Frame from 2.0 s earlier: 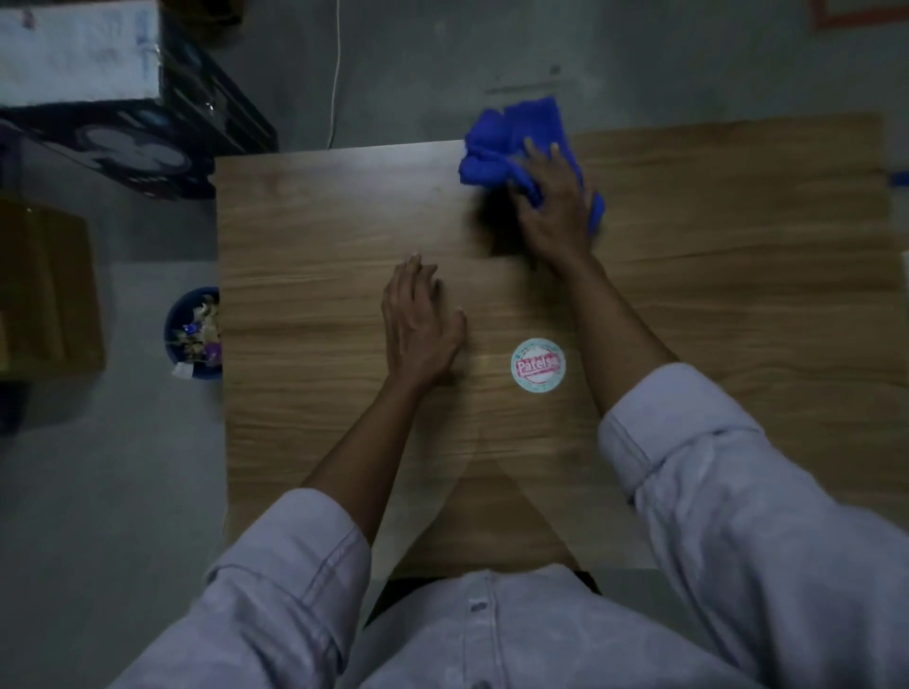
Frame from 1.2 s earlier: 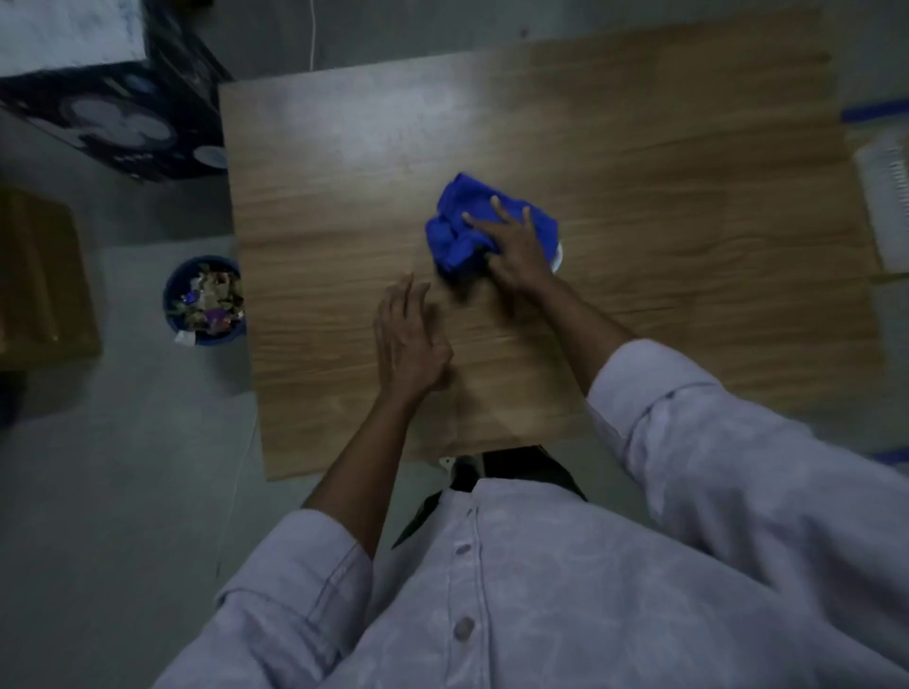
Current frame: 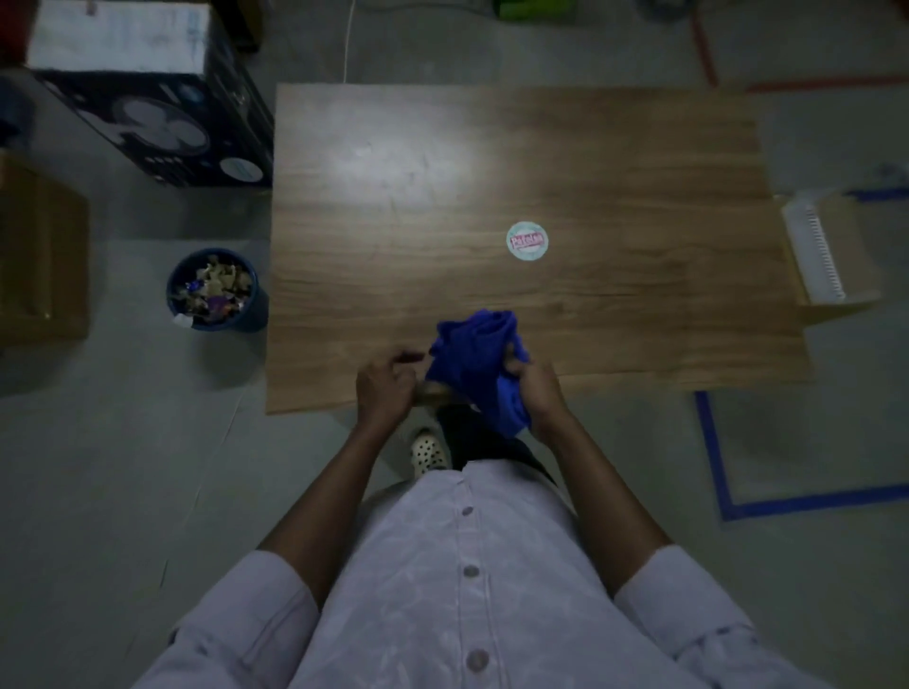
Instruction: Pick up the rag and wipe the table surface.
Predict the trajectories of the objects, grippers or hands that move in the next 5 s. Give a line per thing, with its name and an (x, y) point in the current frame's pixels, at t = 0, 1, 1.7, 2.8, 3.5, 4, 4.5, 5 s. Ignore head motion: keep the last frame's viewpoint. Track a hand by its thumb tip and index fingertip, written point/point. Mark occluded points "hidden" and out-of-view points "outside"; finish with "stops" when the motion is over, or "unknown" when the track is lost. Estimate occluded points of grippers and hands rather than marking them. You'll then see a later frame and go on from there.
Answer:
blue cloth rag: (480, 367) (472, 139) (447, 102) (445, 178) (447, 225) (445, 308) (460, 356) (435, 388)
left hand: (404, 370)/(418, 356) (409, 157)/(390, 132) (412, 153)/(383, 126) (403, 248)/(369, 194) (380, 310)/(355, 252) (372, 347)/(350, 301) (367, 382)/(344, 338) (361, 383)/(342, 339)
right hand: (503, 362)/(491, 357) (440, 138)/(461, 112) (414, 108)/(429, 80) (409, 181)/(425, 153) (414, 230)/(426, 199) (410, 313)/(423, 276) (426, 367)/(435, 326) (405, 401)/(405, 363)

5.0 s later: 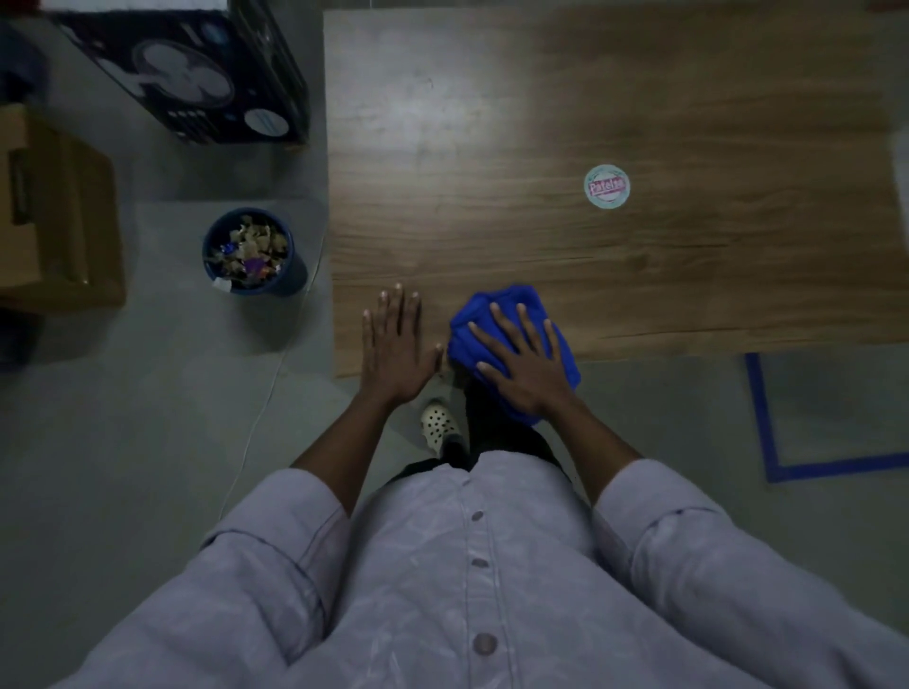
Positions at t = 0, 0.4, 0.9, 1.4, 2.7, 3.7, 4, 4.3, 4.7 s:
blue cloth rag: (513, 348) (499, 340) (582, 156) (510, 32) (509, 144) (518, 252) (498, 359) (496, 359) (540, 232)
left hand: (436, 344)/(410, 297) (433, 346)/(416, 308) (456, 222)/(451, 200) (455, 112)/(435, 92) (425, 209)/(404, 183) (436, 311)/(416, 278) (437, 357)/(424, 326) (428, 338)/(426, 320) (438, 274)/(440, 273)
right hand: (481, 362)/(479, 322) (486, 369)/(457, 336) (597, 165)/(588, 122) (483, 28)/(477, 22) (526, 134)/(513, 119) (510, 282)/(492, 239) (504, 385)/(477, 354) (523, 351)/(498, 335) (560, 237)/(547, 223)

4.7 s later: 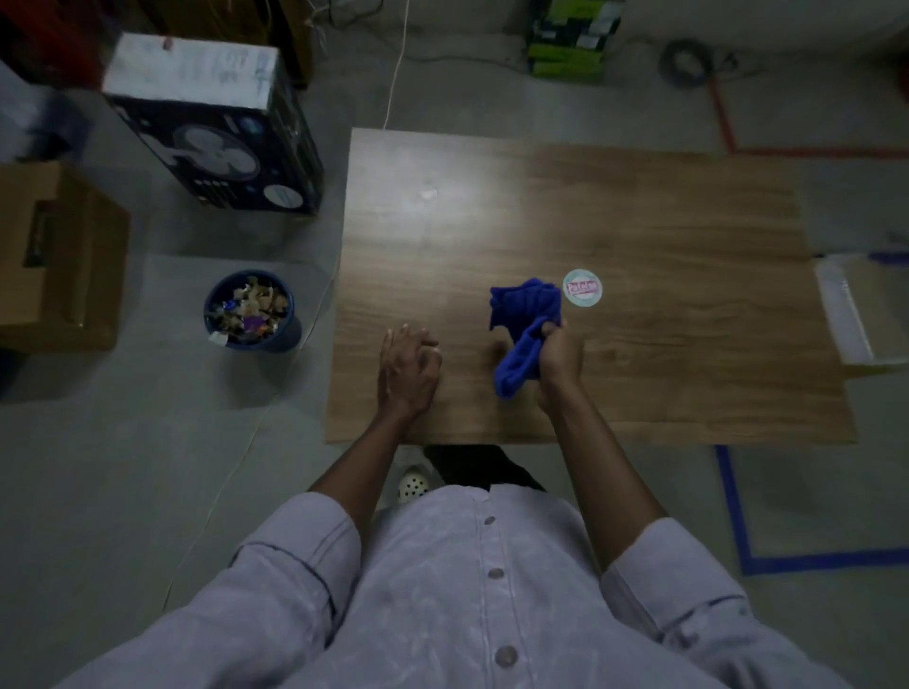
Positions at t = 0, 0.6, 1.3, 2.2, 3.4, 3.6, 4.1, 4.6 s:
blue cloth rag: (524, 327) (445, 223) (465, 209) (400, 192) (388, 186) (400, 238) (434, 197) (414, 260)
left hand: (432, 354)/(434, 353) (406, 222)/(406, 205) (397, 205)/(386, 177) (369, 194)/(355, 181) (397, 217)/(360, 207) (383, 212)/(358, 212) (397, 215)/(369, 209) (406, 234)/(382, 215)
right hand: (542, 332)/(531, 320) (433, 235)/(439, 225) (441, 205)/(455, 178) (384, 195)/(375, 166) (365, 188)/(362, 163) (381, 245)/(366, 216) (412, 196)/(418, 168) (388, 261)/(381, 234)

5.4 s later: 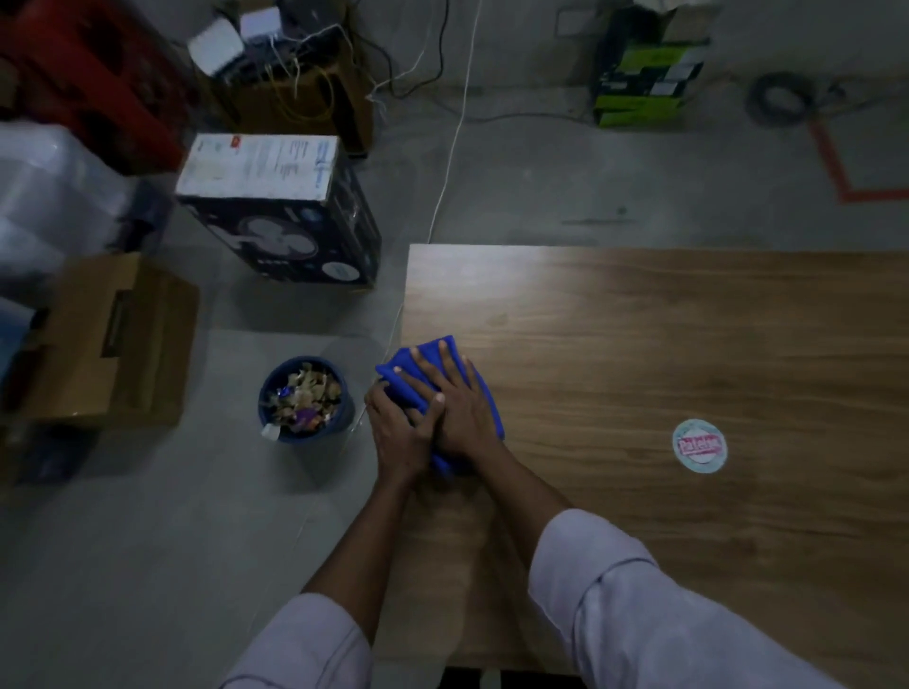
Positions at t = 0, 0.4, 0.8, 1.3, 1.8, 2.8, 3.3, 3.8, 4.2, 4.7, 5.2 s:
blue cloth rag: (443, 401) (530, 453) (426, 438) (500, 485) (419, 578) outside (611, 609) (667, 602) (509, 543) (623, 461) (556, 271)
left hand: (436, 394)/(400, 387) (400, 424)/(391, 411) (371, 421)/(386, 415) (373, 468)/(379, 457) (356, 496)/(387, 494) (402, 630)/(397, 590) (449, 668)/(432, 604) (445, 622)/(446, 582) (459, 547)/(456, 513) (490, 434)/(471, 401) (492, 426)/(441, 357)
right hand: (412, 408)/(402, 365) (512, 450)/(514, 400) (411, 448)/(394, 401) (489, 477)/(490, 426) (412, 584)/(387, 536) outside/(454, 674) (579, 645)/(587, 571) (646, 610)/(662, 559) (502, 555)/(495, 513) (566, 442)/(611, 422) (517, 283)/(528, 254)

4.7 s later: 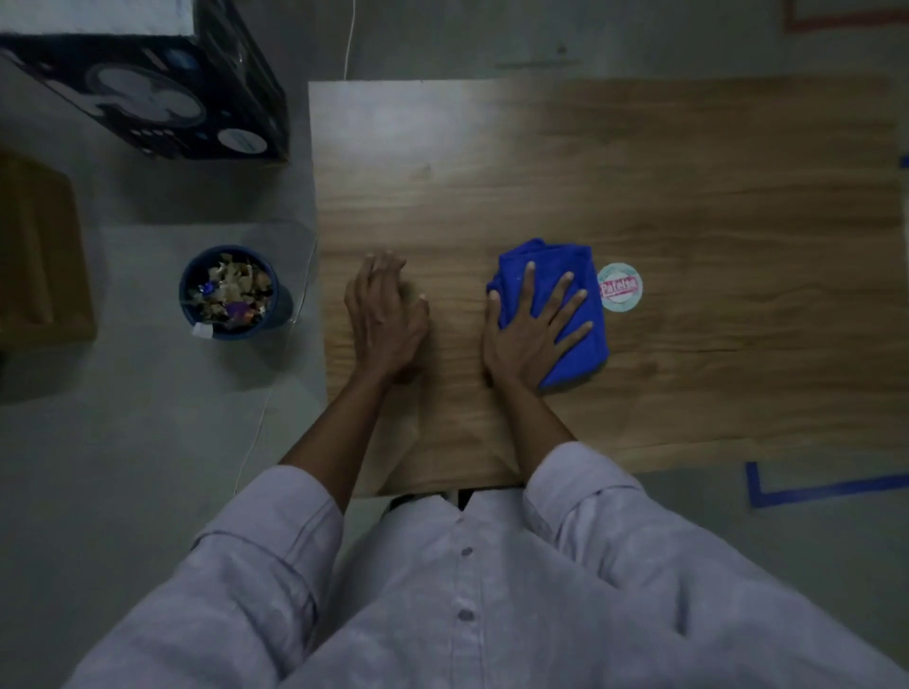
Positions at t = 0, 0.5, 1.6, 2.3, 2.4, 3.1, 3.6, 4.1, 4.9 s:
blue cloth rag: (548, 308) (479, 112) (456, 372) (434, 435) (466, 357) (397, 121) (350, 250) (376, 323) (392, 479)
left hand: (419, 295)/(398, 265) (423, 290)/(361, 221) (397, 447)/(369, 381) (361, 426)/(356, 380) (361, 391)/(353, 343) (342, 261)/(313, 221) (293, 287)/(310, 277) (285, 397)/(313, 388) (312, 452)/(321, 446)
right hand: (495, 297)/(537, 273) (437, 129)/(448, 92) (458, 417)/(422, 376) (446, 406)/(444, 430) (465, 332)/(456, 348) (377, 169)/(364, 117) (338, 293)/(316, 257) (373, 370)/(338, 336) (392, 516)/(370, 484)

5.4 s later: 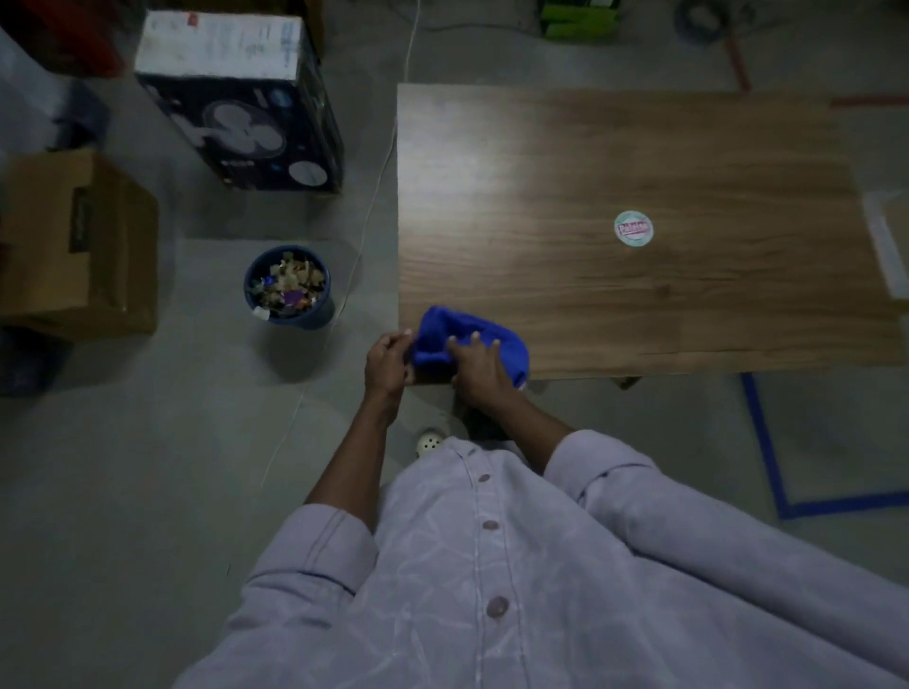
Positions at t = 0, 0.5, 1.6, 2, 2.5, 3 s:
blue cloth rag: (470, 345) (539, 305) outside outside outside outside
left hand: (409, 336)/(413, 338) (497, 269)/(543, 290) outside outside outside outside
right hand: (459, 377)/(452, 344) (562, 291)/(546, 286) outside outside outside outside

